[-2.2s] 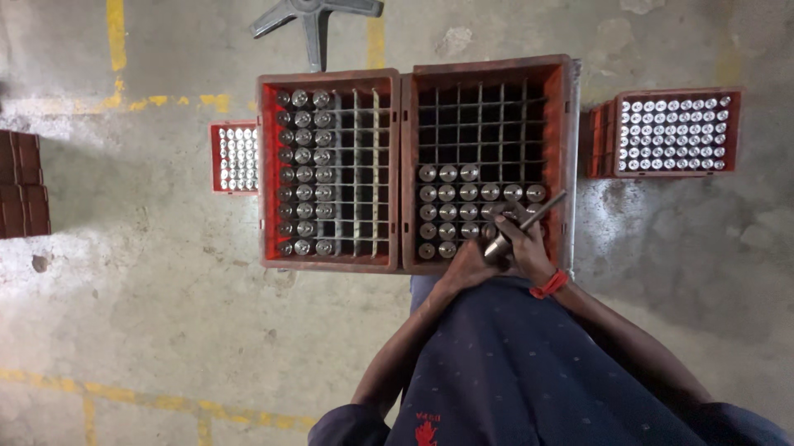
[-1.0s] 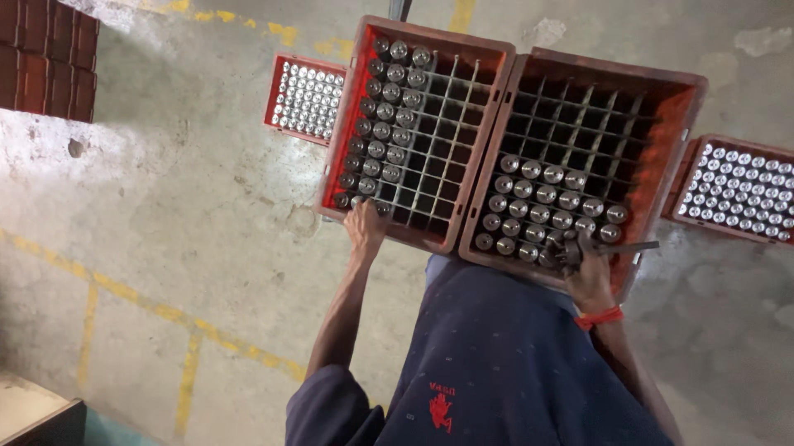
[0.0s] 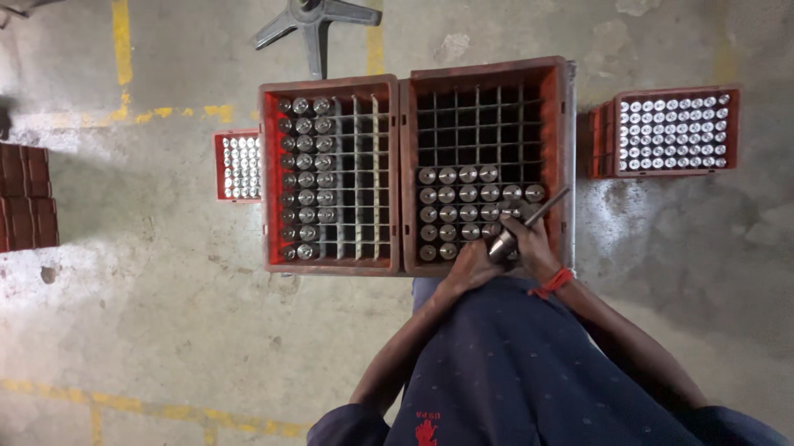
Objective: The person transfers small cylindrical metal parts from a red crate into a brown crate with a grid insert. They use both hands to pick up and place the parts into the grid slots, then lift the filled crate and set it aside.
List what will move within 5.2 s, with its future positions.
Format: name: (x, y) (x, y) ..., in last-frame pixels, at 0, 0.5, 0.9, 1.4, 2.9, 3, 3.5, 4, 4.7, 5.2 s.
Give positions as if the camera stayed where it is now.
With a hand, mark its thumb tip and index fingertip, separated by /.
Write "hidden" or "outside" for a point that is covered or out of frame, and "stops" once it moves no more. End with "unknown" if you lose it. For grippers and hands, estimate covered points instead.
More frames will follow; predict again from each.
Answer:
dark metal tool with long rod: (528, 221) (587, 216) (580, 228) (528, 226) (592, 223) (595, 228) (515, 219) (500, 210) (520, 217) (562, 212)
shiny metal cylinder: (501, 247) (507, 172) stops
shiny metal cylinder: (326, 216) (326, 216) (326, 216) (313, 223) (534, 169) stops
shiny metal cylinder: (325, 198) (325, 198) (325, 198) (325, 198) (325, 198) (325, 198) (323, 193) (414, 220) (491, 244) (422, 155)
left hand: (508, 262)/(499, 243) (493, 194)/(513, 167) (347, 222)/(335, 207) (339, 219)/(320, 211) (479, 202)/(483, 189) (426, 213)/(427, 204) (340, 193)/(325, 177) (430, 222)/(423, 219) (500, 267)/(491, 251) (425, 163)/(426, 141)
right hand: (504, 217)/(503, 207) (567, 200)/(568, 190) (576, 196)/(565, 208) (511, 209)/(504, 214) (580, 202)/(573, 198) (595, 200)/(583, 210) (504, 209)/(495, 218) (479, 207)/(478, 199) (499, 214)/(496, 205) (543, 196)/(543, 190)

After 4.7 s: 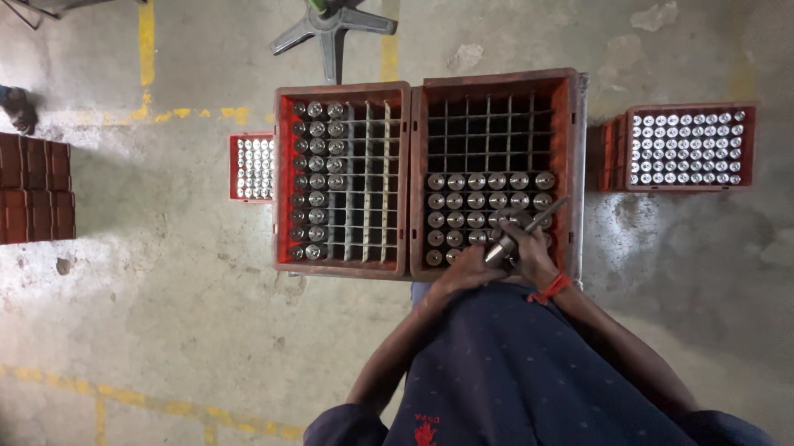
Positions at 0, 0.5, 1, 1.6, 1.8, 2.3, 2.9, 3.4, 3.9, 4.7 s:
dark metal tool with long rod: (528, 227) (571, 224) (550, 237) (518, 218) (519, 221) (578, 212) (567, 247) (542, 245) (512, 232) (559, 233)
shiny metal cylinder: (499, 253) (433, 163) stops
shiny metal cylinder: (336, 182) (336, 182) (334, 182) (448, 231) (481, 248) (451, 181) (435, 142) stops
shiny metal cylinder: (335, 164) (335, 164) (335, 164) (335, 164) (335, 164) (335, 164) (335, 165) (340, 187) (480, 254) (436, 127)
left hand: (507, 276)/(498, 260) (435, 170)/(437, 149) (350, 182)/(335, 171) (469, 237)/(461, 224) (489, 260)/(484, 241) (461, 186)/(451, 154) (360, 166)/(344, 150) (369, 187)/(356, 175) (491, 266)/(484, 251) (443, 129)/(452, 108)
right hand: (507, 223)/(504, 215) (552, 207)/(553, 201) (514, 260)/(528, 220) (492, 228)/(490, 209) (491, 219)/(491, 211) (558, 195)/(560, 186) (537, 255)/(542, 230) (521, 242)/(518, 232) (484, 225)/(481, 218) (541, 222)/(540, 216)

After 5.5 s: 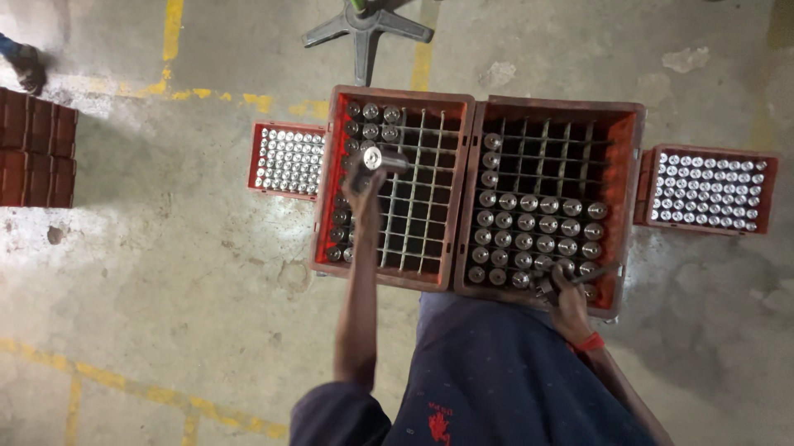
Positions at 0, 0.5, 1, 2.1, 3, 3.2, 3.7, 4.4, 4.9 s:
dark metal tool with long rod: (571, 281) (554, 240) (596, 241) (580, 285) (547, 248) (592, 233) (600, 264) (584, 286) (549, 245)
shiny metal cylinder: (385, 161) (516, 262) (501, 223) (494, 120) stops
shiny metal cylinder: (390, 134) (390, 134) (390, 134) (384, 139) (519, 273) (502, 240) (508, 180) stops
shiny metal cylinder: (392, 115) (392, 115) (392, 115) (392, 115) (392, 115) (392, 115) (392, 115) (390, 138) (506, 267)
left hand: (387, 174)/(377, 152) (519, 275)/(511, 252) (512, 234)/(509, 209) (404, 142)/(385, 131) (525, 291)/(517, 275) (514, 247)/(500, 223) (465, 168)/(469, 170) (408, 138)/(386, 123) (508, 279)/(502, 260)
right hand: (556, 263)/(551, 261) (531, 232)/(530, 229) (581, 223)/(582, 215) (563, 270)/(561, 263) (522, 244)/(521, 237) (572, 218)/(572, 214) (571, 269)/(576, 242) (569, 274)/(569, 266) (523, 238)/(518, 232)

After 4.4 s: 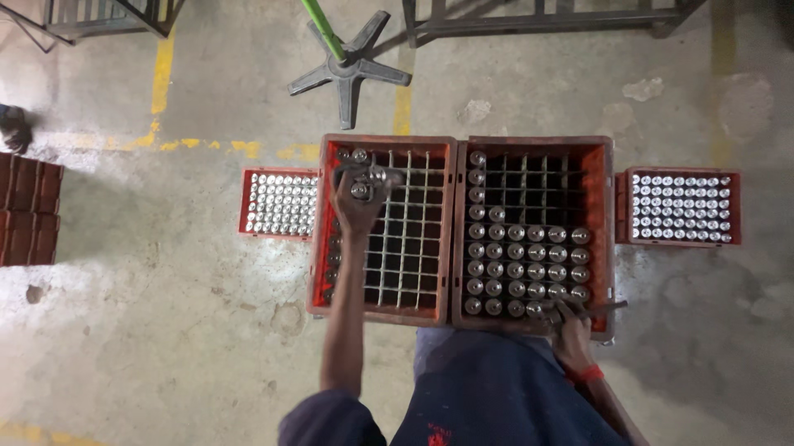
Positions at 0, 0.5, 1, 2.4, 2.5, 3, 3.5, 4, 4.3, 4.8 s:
dark metal tool with long rod: (576, 310) (537, 272) (581, 260) (549, 286) (536, 284) (550, 286) (601, 283) (588, 296) (560, 283) (537, 272)
shiny metal cylinder: (378, 181) (498, 297) (501, 274) (492, 195) stops
shiny metal cylinder: (350, 259) (350, 259) (350, 259) (386, 266) (438, 275) (524, 308) (490, 178) stops
shiny metal cylinder: (348, 276) (348, 276) (348, 276) (348, 276) (348, 276) (348, 276) (348, 276) (347, 276) (346, 276) (458, 275)
left hand: (395, 179)/(373, 166) (502, 308)/(494, 290) (511, 286)/(497, 258) (407, 268)/(392, 255) (455, 279)/(443, 273) (533, 328)/(530, 311) (492, 175)/(500, 155) (361, 273)/(358, 257) (353, 279)/(340, 267) (470, 280)/(458, 268)
right hand: (559, 298)/(559, 290) (512, 267)/(507, 261) (560, 249)/(558, 245) (523, 306)/(520, 279) (521, 304)/(512, 276) (528, 281)/(525, 275) (583, 264)/(583, 259) (555, 302)/(559, 279) (533, 283)/(539, 266) (515, 287)/(508, 263)

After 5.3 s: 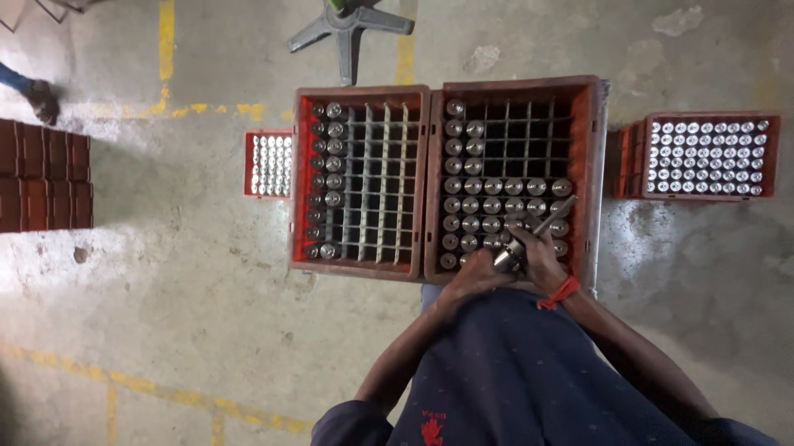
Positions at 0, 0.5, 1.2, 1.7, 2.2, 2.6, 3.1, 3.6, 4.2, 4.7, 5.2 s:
dark metal tool with long rod: (536, 232) (557, 224) (582, 238) (537, 238) (529, 240) (536, 234) (601, 223) (587, 248) (560, 248) (536, 222) (556, 238)
shiny metal cylinder: (507, 256) (523, 246) (476, 108) stops
shiny metal cylinder: (328, 250) (328, 250) (328, 250) (329, 248) (385, 223) (503, 257) (490, 177) (495, 165) stops
shiny metal cylinder: (313, 233) (313, 233) (313, 233) (313, 233) (313, 233) (313, 233) (313, 233) (313, 233) (310, 233) (488, 249) (520, 258)
left hand: (511, 278)/(503, 259) (529, 269)/(518, 253) (463, 183)/(463, 171) (348, 241)/(332, 236) (399, 215)/(399, 215) (512, 268)/(503, 255) (490, 187)/(488, 160) (378, 210)/(375, 197) (315, 238)/(300, 227) (495, 256)/(487, 233) (526, 274)/(512, 247)
right hand: (511, 230)/(508, 224) (534, 217)/(530, 210) (561, 227)/(559, 215) (524, 221)/(515, 230) (513, 230)/(517, 223) (511, 228)/(510, 222) (582, 206)/(581, 198) (553, 246)/(558, 230) (538, 238)/(536, 229) (510, 215)/(508, 211) (526, 227)/(526, 221)

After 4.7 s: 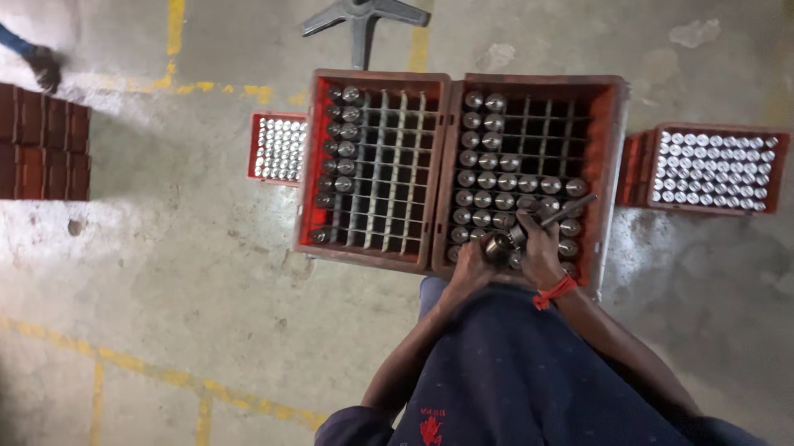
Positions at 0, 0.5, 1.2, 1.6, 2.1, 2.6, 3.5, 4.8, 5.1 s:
dark metal tool with long rod: (546, 222) (565, 239) (608, 240) (599, 257) (545, 246) (537, 244) (626, 229) (530, 245) (544, 236)
shiny metal cylinder: (496, 245) (528, 256) (535, 163) stops
shiny metal cylinder: (320, 234) (320, 234) (320, 234) (320, 234) (322, 232) (374, 225) (541, 186) (554, 165) (554, 165)
shiny metal cylinder: (324, 201) (324, 201) (324, 201) (324, 201) (324, 201) (324, 201) (324, 201) (416, 222) (505, 258)
left hand: (502, 254)/(496, 230) (531, 273)/(519, 246) (515, 186)/(525, 168) (339, 232)/(319, 221) (335, 232)/(316, 226) (383, 217)/(380, 221) (537, 196)/(539, 171) (432, 219)/(428, 215) (509, 271)/(508, 254)
right hand: (521, 213)/(518, 209) (535, 226)/(537, 220) (593, 224)/(595, 216) (592, 231)/(578, 236) (530, 223)/(521, 223) (525, 238)/(518, 232) (607, 209)/(609, 202) (520, 233)/(519, 227) (520, 227)/(521, 220)

